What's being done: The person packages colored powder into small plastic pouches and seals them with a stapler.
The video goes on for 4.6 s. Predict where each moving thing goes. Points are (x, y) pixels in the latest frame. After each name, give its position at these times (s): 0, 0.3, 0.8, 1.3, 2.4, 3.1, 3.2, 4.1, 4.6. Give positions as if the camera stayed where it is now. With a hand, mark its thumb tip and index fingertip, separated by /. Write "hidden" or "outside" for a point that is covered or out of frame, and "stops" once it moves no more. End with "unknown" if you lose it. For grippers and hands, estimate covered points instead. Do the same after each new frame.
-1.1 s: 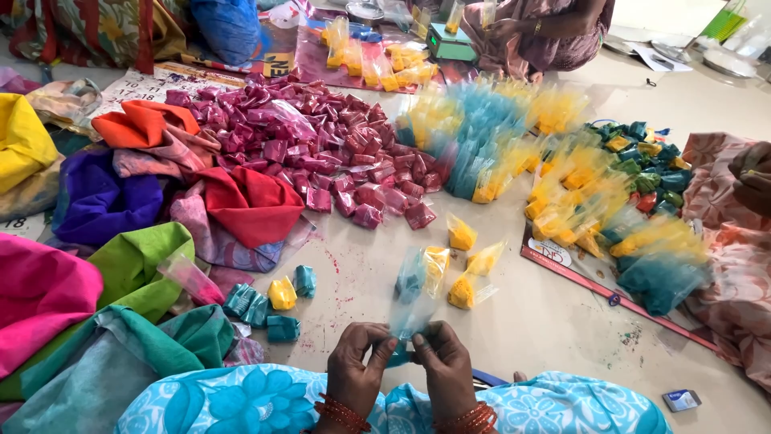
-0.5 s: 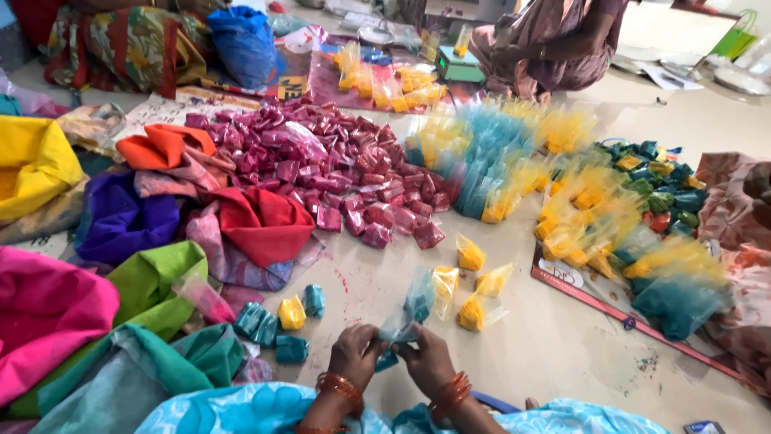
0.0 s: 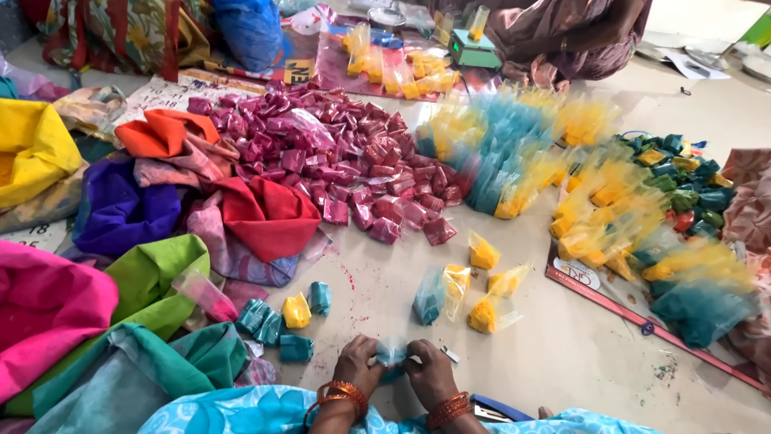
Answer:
clear pouch of teal powder: (390, 360) (392, 363) (388, 366) (392, 367) (385, 368) (401, 393) (402, 394) (403, 388) (405, 382)
left hand: (383, 364)/(380, 351) (370, 362)/(380, 349) (372, 363)/(380, 353) (369, 365)/(380, 355) (373, 366)/(378, 353) (389, 360)/(395, 357) (383, 355)/(395, 362) (384, 369)/(394, 357) (394, 367)/(394, 364)
right hand: (405, 364)/(408, 353) (404, 366)/(410, 357) (408, 367)/(405, 356) (410, 369)/(410, 359) (403, 371)/(405, 360) (411, 360)/(408, 353) (414, 363)/(406, 357) (422, 366)/(423, 361) (426, 366)/(417, 360)

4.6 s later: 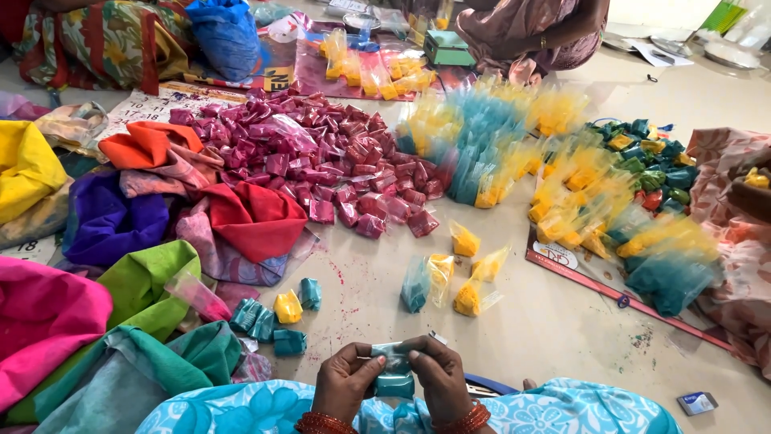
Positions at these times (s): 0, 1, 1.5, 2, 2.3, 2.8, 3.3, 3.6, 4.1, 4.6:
clear pouch of teal powder: (393, 374) (391, 378) (388, 382) (391, 366) (391, 367) (387, 366) (388, 364) (383, 361) (391, 368) (393, 376)
blue metal stapler: (489, 387) (489, 387) (489, 387) (489, 387) (489, 387) (489, 387) (489, 387) (458, 375) (410, 357) (396, 358)
right hand: (412, 356)/(403, 351) (402, 365)/(399, 347) (401, 372)/(399, 364) (406, 360)/(393, 350) (403, 362)/(395, 351) (394, 366)/(389, 355) (393, 367)/(396, 358) (464, 375)/(457, 356) (412, 375)/(406, 343) (404, 375)/(399, 357)

